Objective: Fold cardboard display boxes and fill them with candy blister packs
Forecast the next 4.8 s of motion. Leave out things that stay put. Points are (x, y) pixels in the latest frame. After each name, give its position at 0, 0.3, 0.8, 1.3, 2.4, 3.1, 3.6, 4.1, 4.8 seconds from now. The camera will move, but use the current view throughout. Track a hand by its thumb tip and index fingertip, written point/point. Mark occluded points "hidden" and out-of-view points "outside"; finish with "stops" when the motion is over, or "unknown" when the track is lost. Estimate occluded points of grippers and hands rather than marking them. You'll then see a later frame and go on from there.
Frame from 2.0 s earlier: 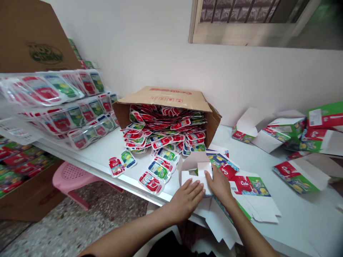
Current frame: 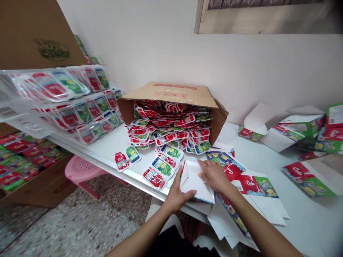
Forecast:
red and green cardboard display box: (197, 183) (196, 182) (198, 184) (199, 188) (316, 114) (273, 119) stops
red and green cardboard display box: (225, 206) (225, 206) (225, 206) (225, 206) (225, 206) (237, 185) (236, 188) (232, 199) (241, 208)
left hand: (194, 191)/(182, 167) (193, 192)/(182, 167) (192, 189)/(181, 172) (193, 201)/(180, 173) (200, 191)/(199, 174) (210, 175)/(201, 176) (212, 177)/(205, 170) (209, 178)/(203, 170) (207, 189)/(216, 175)
right hand: (201, 173)/(198, 161) (202, 173)/(196, 160) (198, 172)/(197, 162) (203, 170)/(199, 162) (300, 133)/(307, 129) (235, 190)/(237, 177) (218, 205)/(214, 177) (223, 206)/(219, 181) (235, 191)/(223, 178)

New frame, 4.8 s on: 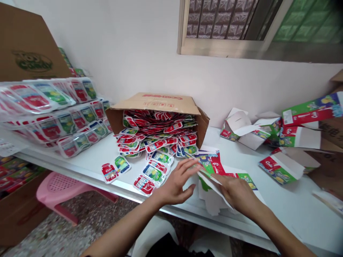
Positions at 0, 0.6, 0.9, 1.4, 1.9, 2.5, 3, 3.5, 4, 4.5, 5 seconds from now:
red and green cardboard display box: (212, 184) (208, 158) (202, 159) (199, 160) (191, 179) (191, 176) (187, 176) (189, 180) (190, 179) (193, 182) (190, 186)
left hand: (194, 185)/(201, 171) (187, 175)/(192, 172) (183, 177)/(187, 174) (181, 178)/(182, 170) (182, 185)/(178, 168) (194, 196)/(194, 181) (193, 197)/(195, 184) (174, 173)/(167, 166) (183, 173)/(176, 161) (185, 177)/(176, 162) (189, 196)/(173, 171)
right hand: (219, 185)/(209, 175) (231, 153)/(229, 146) (209, 166)/(205, 158) (209, 174)/(208, 173) (202, 178)/(206, 173) (216, 171)/(215, 165) (196, 168)/(198, 164) (198, 172)/(200, 167) (199, 174)/(201, 169) (197, 157)/(190, 160) (192, 179)/(188, 167)

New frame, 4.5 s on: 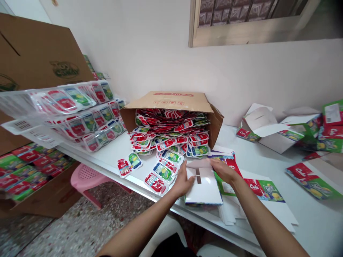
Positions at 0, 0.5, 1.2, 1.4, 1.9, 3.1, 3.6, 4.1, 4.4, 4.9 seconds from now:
red and green cardboard display box: (203, 184) (199, 189) (197, 190) (198, 191) (198, 195) (201, 194) (198, 196) (200, 197) (201, 199) (256, 140)
left hand: (194, 178)/(186, 161) (197, 199)/(182, 170) (197, 201)/(183, 171) (198, 208)/(180, 178) (198, 212)/(180, 181) (195, 201)/(184, 192) (196, 201)/(188, 191) (196, 202)/(184, 187) (193, 206)/(179, 185) (186, 189)/(179, 177)
right hand: (208, 158)/(200, 160) (202, 181)/(198, 167) (200, 183)/(195, 169) (200, 185)/(195, 166) (201, 193)/(196, 170) (206, 183)/(203, 169) (203, 186)/(202, 170) (207, 184)/(204, 170) (212, 176)/(207, 170) (262, 173)/(256, 173)

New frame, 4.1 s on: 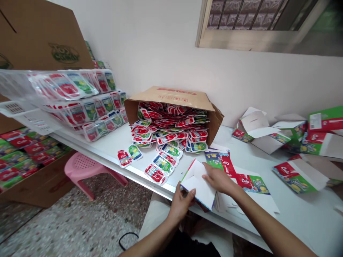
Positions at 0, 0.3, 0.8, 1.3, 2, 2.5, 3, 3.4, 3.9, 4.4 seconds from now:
red and green cardboard display box: (199, 185) (201, 185) (250, 136) (283, 117) stops
red and green cardboard display box: (236, 178) (236, 178) (236, 178) (236, 178) (231, 188) (231, 187) (234, 182) (227, 189) (233, 172) (216, 188)
left hand: (196, 189)/(184, 178) (193, 192)/(179, 175) (186, 179)/(179, 169) (196, 185)/(197, 179) (211, 202)/(215, 193) (212, 189)/(210, 186) (211, 165)/(211, 165) (210, 189)/(217, 183) (216, 179)/(225, 163) (222, 181)/(212, 152)
right hand: (206, 175)/(203, 163) (211, 166)/(206, 162) (256, 164)/(250, 165) (241, 155)/(242, 152) (231, 188)/(232, 180) (234, 186)/(234, 180) (238, 176)/(235, 180) (224, 179)/(220, 186) (223, 190)/(228, 160) (232, 174)/(220, 170)

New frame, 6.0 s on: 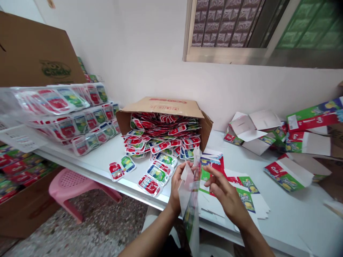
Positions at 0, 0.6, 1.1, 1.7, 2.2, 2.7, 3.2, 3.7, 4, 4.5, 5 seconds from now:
red and green cardboard display box: (191, 194) (191, 193) (191, 180) (202, 174) (201, 172) (198, 170) (199, 174) (200, 175) (203, 175) (200, 178) (201, 178)
left hand: (189, 174)/(190, 164) (182, 180)/(188, 164) (173, 177)/(169, 161) (206, 196)/(215, 185) (205, 189)/(211, 179) (205, 189)/(210, 180) (180, 166)/(175, 160) (189, 169)/(187, 158) (192, 169)/(189, 156) (196, 186)/(184, 163) (201, 194)/(184, 166)
right hand: (213, 185)/(204, 169) (199, 191)/(201, 185) (212, 191)/(209, 182) (215, 183)/(216, 175) (228, 169)/(228, 167) (206, 165)/(210, 162) (207, 168)/(208, 167) (208, 173)/(209, 169) (219, 149)/(213, 152) (197, 169)/(196, 161) (198, 173)/(194, 161)

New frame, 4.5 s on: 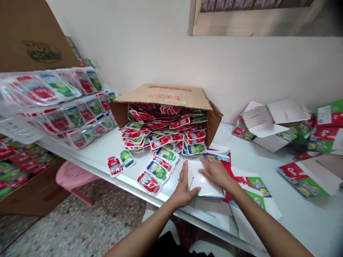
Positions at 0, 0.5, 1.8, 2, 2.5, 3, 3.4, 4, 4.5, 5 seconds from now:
left hand: (199, 190)/(186, 163) (204, 199)/(186, 166) (206, 203)/(202, 188) (205, 201)/(200, 183) (204, 197)/(196, 177) (196, 185)/(195, 172) (194, 173)/(191, 163) stops
right hand: (201, 170)/(200, 160) (201, 173)/(198, 160) (199, 167)/(206, 163) (198, 168)/(202, 163) (200, 175)/(202, 174) (203, 180)/(201, 181) (204, 179)/(199, 178) (203, 184)/(206, 182) (204, 189)/(205, 186) (204, 190)/(203, 188)

